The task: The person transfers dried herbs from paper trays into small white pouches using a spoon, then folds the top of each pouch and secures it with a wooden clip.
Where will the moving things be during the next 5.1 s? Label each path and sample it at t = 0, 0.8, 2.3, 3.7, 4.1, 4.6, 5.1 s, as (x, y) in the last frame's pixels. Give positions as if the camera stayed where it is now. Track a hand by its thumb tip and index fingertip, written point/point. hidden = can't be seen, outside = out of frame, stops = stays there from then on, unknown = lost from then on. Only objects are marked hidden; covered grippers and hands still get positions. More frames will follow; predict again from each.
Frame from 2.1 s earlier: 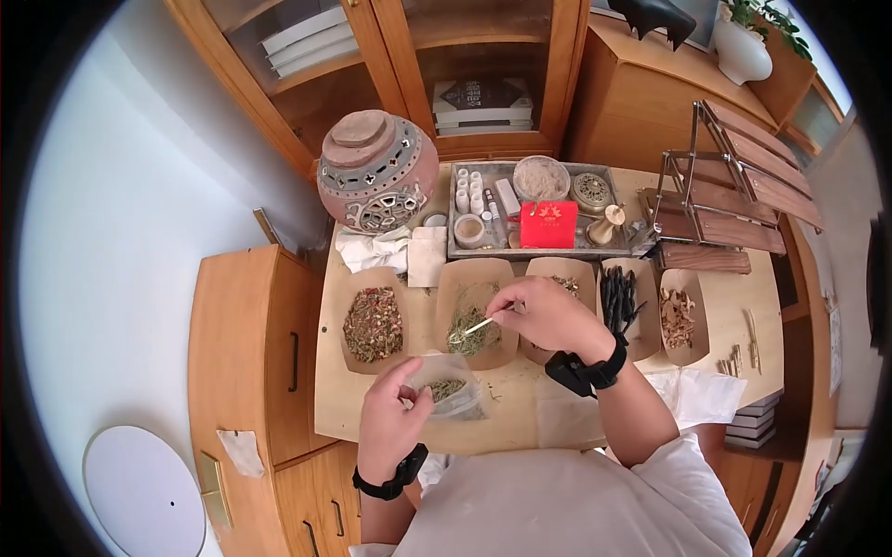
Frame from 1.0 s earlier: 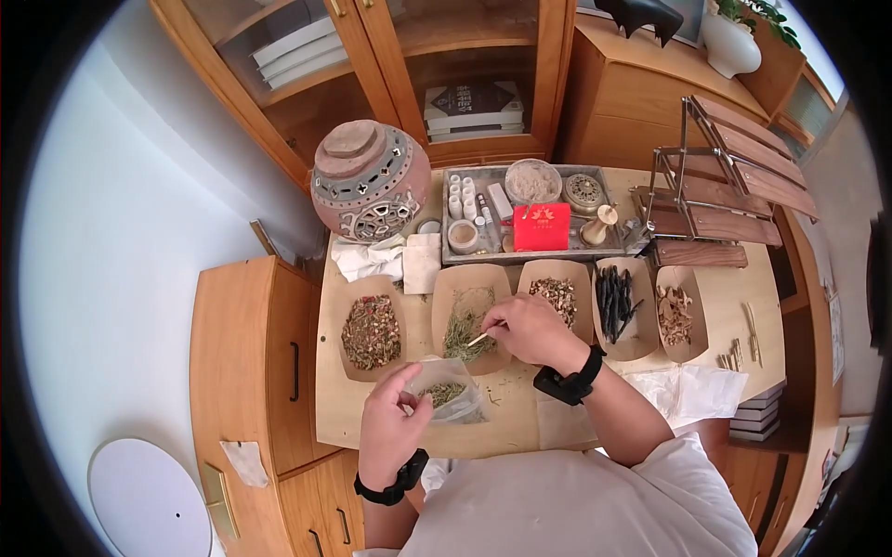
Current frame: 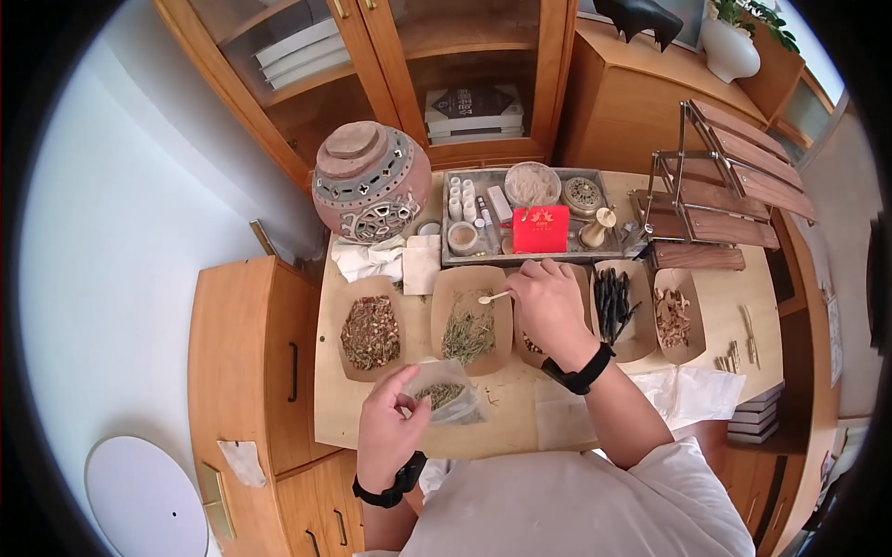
small pale long-handled spoon: (499, 295) (473, 338) (495, 337) (472, 332) (451, 377) (481, 309) (468, 333)
right hand: (519, 297)/(508, 293) (492, 329)/(487, 327) (512, 325)/(507, 323) (490, 323)/(484, 324) (475, 360)/(469, 359) (500, 302)/(496, 302) (485, 323)/(481, 324)

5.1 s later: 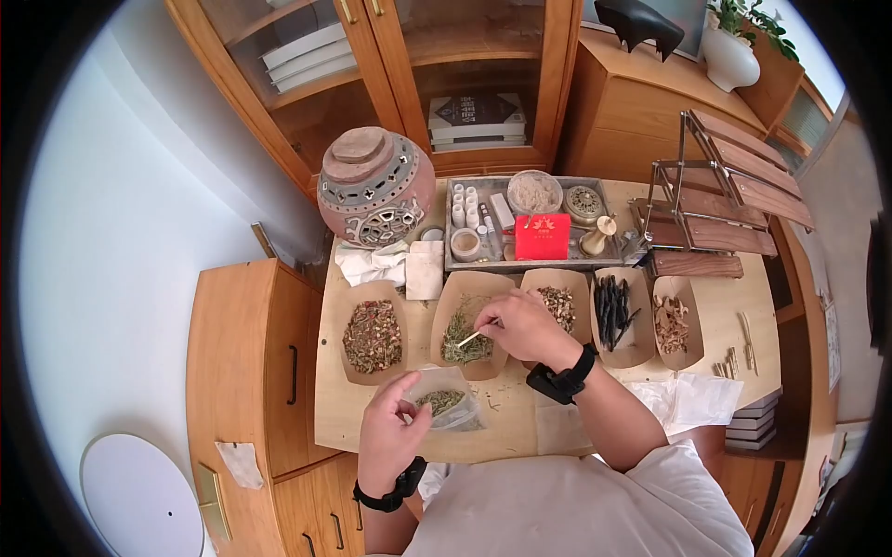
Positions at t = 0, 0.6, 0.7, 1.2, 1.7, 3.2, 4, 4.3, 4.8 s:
small pale long-handled spoon: (470, 338) (456, 379) (461, 349) (470, 313) (472, 335) (475, 341) (459, 353) (465, 337) (471, 334)
right hand: (487, 328)/(483, 330) (475, 359)/(471, 356) (484, 339)/(479, 337) (489, 304)/(486, 303) (487, 330)/(483, 329) (491, 335)/(486, 336) (482, 348)/(476, 345) (494, 334)/(483, 331) (490, 324)/(486, 325)

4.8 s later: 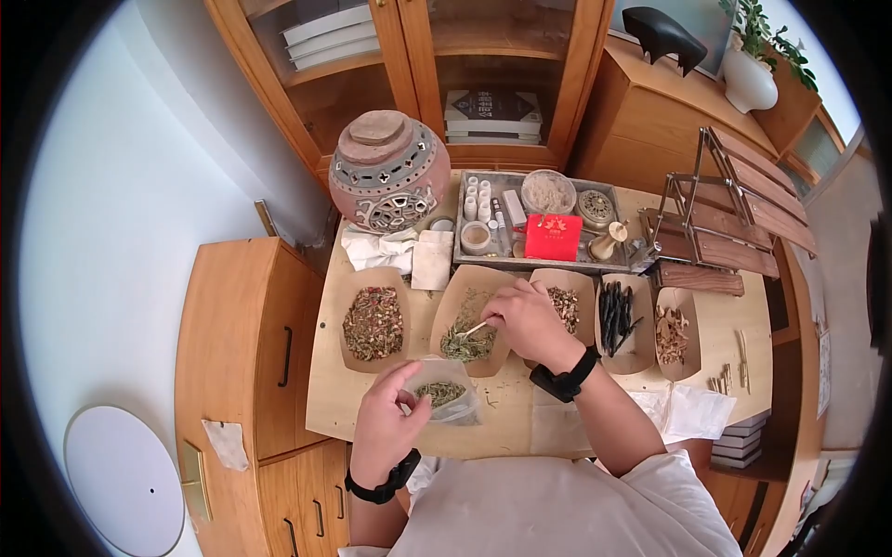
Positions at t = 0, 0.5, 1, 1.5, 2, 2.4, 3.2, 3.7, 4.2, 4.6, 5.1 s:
small pale long-handled spoon: (475, 329) (474, 332) (460, 363) (467, 341) (480, 327) (494, 323) (522, 283) (498, 317) (481, 332) (480, 331) (505, 300)
right hand: (495, 320)/(490, 320) (489, 327)/(485, 327) (483, 349)/(479, 349) (488, 339)/(481, 335) (500, 324)/(493, 322) (511, 319)/(506, 317) (543, 279)/(540, 280) (519, 310)/(513, 311) (499, 325)/(493, 327) (501, 326)/(496, 327) (521, 299)/(516, 299)

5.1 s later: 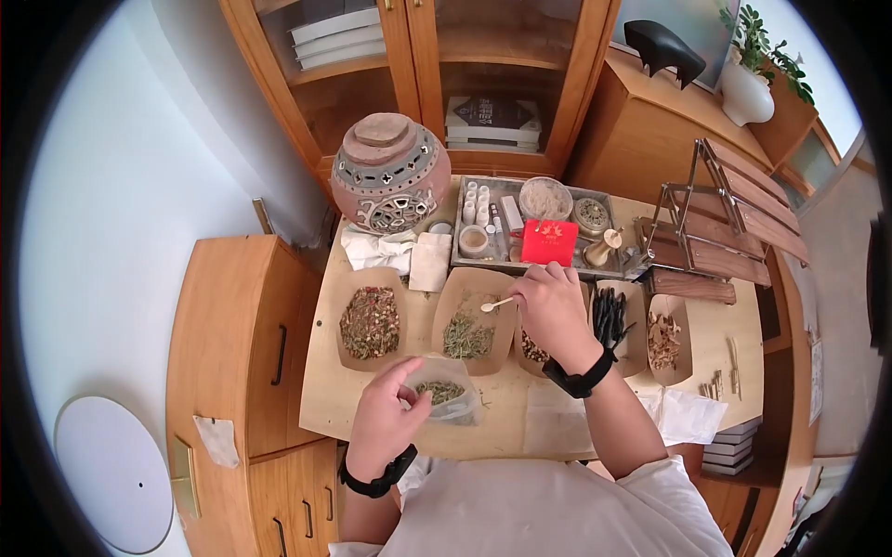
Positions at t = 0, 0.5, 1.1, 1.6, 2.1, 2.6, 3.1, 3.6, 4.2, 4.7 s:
small pale long-handled spoon: (502, 302) (473, 329) (473, 329) (497, 305) (474, 312) (469, 338) (457, 363) (497, 329) (476, 342) (480, 330)
right hand: (517, 301)/(512, 301) (487, 323)/(484, 324) (493, 324)/(487, 325) (516, 304)/(511, 303) (494, 303)/(490, 303) (487, 330)/(483, 329) (488, 351)/(478, 348) (519, 322)/(515, 322) (492, 338)/(488, 339) (500, 331)/(496, 328)

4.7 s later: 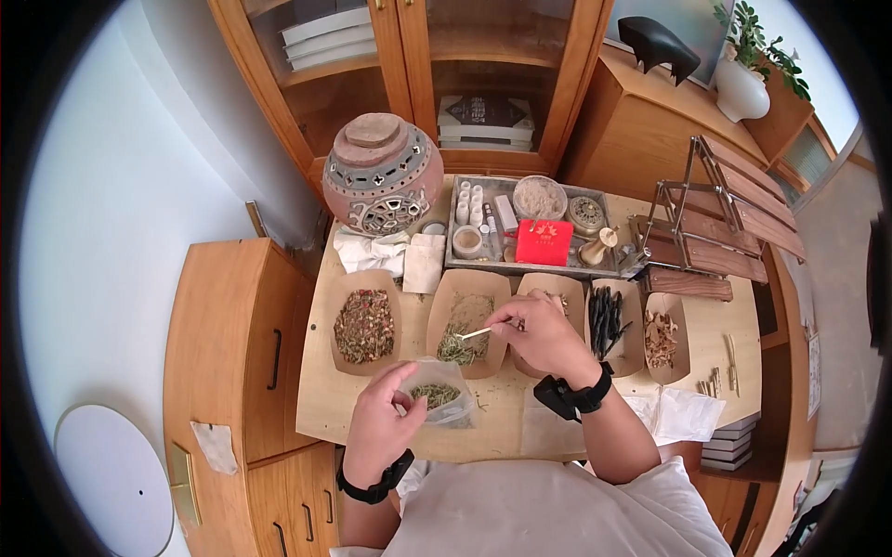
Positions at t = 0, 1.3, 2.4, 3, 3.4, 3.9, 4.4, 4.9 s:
small pale long-handled spoon: (475, 333) (475, 347) (455, 339) (459, 334) (469, 336) (476, 328) (511, 288) (520, 347)
left hand: (423, 403)/(415, 366) (422, 403)/(415, 366) (423, 403)/(415, 365) (416, 409)/(408, 370) (407, 414)/(398, 377) (407, 412)/(398, 377) (410, 411)/(401, 374) (428, 412)/(418, 376)
right hand: (496, 333)/(491, 330) (496, 344)/(492, 344) (475, 334)/(469, 333) (482, 337)/(475, 334) (484, 339)/(482, 338) (503, 337)/(493, 330) (532, 293)/(530, 292) (539, 349)/(537, 345)

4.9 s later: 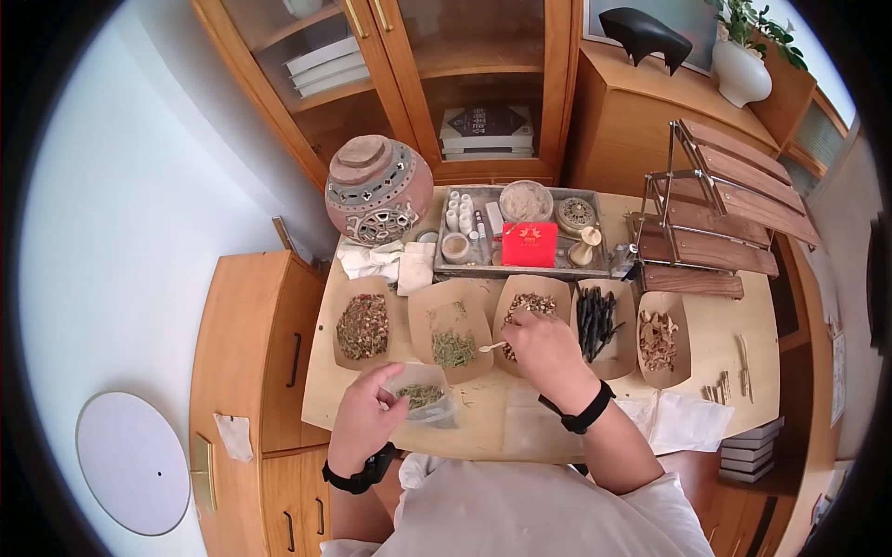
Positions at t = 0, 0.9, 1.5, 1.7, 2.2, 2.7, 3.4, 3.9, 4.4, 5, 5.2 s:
small pale long-handled spoon: (496, 345) (493, 301) (478, 292) (462, 310) (453, 336) (426, 349) (470, 321) (453, 337) (439, 329) (477, 328) (458, 337)
right hand: (516, 348)/(514, 344) (512, 310)/(511, 307) (498, 289)/(494, 288) (479, 301)/(477, 302) (466, 328)/(465, 330) (451, 340)/(445, 339) (490, 308)/(489, 310) (469, 328)/(466, 330) (461, 324)/(456, 323) (500, 325)/(496, 321) (479, 331)/(477, 330)

